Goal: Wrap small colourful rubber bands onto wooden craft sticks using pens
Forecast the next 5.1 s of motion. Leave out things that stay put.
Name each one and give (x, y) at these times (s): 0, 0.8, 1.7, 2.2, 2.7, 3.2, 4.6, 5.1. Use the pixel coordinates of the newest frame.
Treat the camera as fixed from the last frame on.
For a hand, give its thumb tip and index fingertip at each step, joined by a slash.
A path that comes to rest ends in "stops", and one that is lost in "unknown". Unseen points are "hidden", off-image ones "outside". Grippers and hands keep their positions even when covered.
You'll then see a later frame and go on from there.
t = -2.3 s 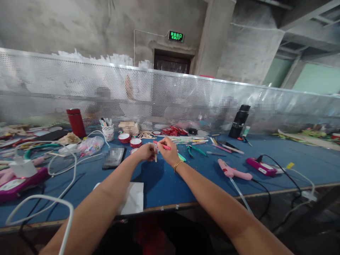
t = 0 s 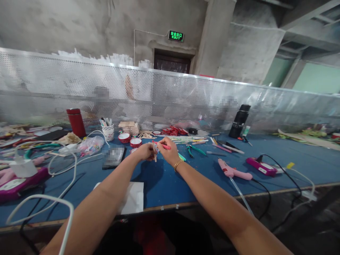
pink pen: (164, 146) (164, 145) (166, 145) (166, 144) (168, 145) (164, 146) (160, 152) (159, 151)
right hand: (160, 143)/(160, 145) (160, 143)/(160, 145) (162, 141)/(159, 140) (162, 142)/(161, 139) (164, 142)/(163, 140) (161, 145)/(159, 144) (157, 150)/(156, 150) (157, 149)/(156, 150)

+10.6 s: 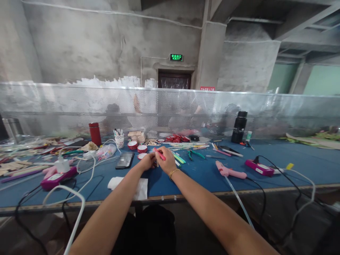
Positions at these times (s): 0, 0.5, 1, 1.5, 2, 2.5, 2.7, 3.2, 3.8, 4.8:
pink pen: (160, 154) (161, 155) (161, 155) (161, 150) (160, 149) (162, 148) (165, 145) (164, 150) stops
wooden craft stick: (157, 162) (157, 163) (157, 162) (156, 158) (156, 156) (159, 155) (163, 151) (159, 157) stops
left hand: (160, 158)/(161, 157) (160, 158)/(160, 157) (159, 158)/(160, 158) (159, 154)/(158, 156) (158, 153)/(158, 154) (159, 151)/(161, 152) (165, 148)/(167, 148) (161, 154)/(160, 155) stops
right hand: (158, 152)/(157, 152) (158, 152)/(158, 152) (159, 152)/(158, 152) (158, 148)/(157, 149) (157, 147)/(157, 148) (159, 146)/(158, 146) (162, 143)/(161, 143) (161, 148)/(160, 148) stops

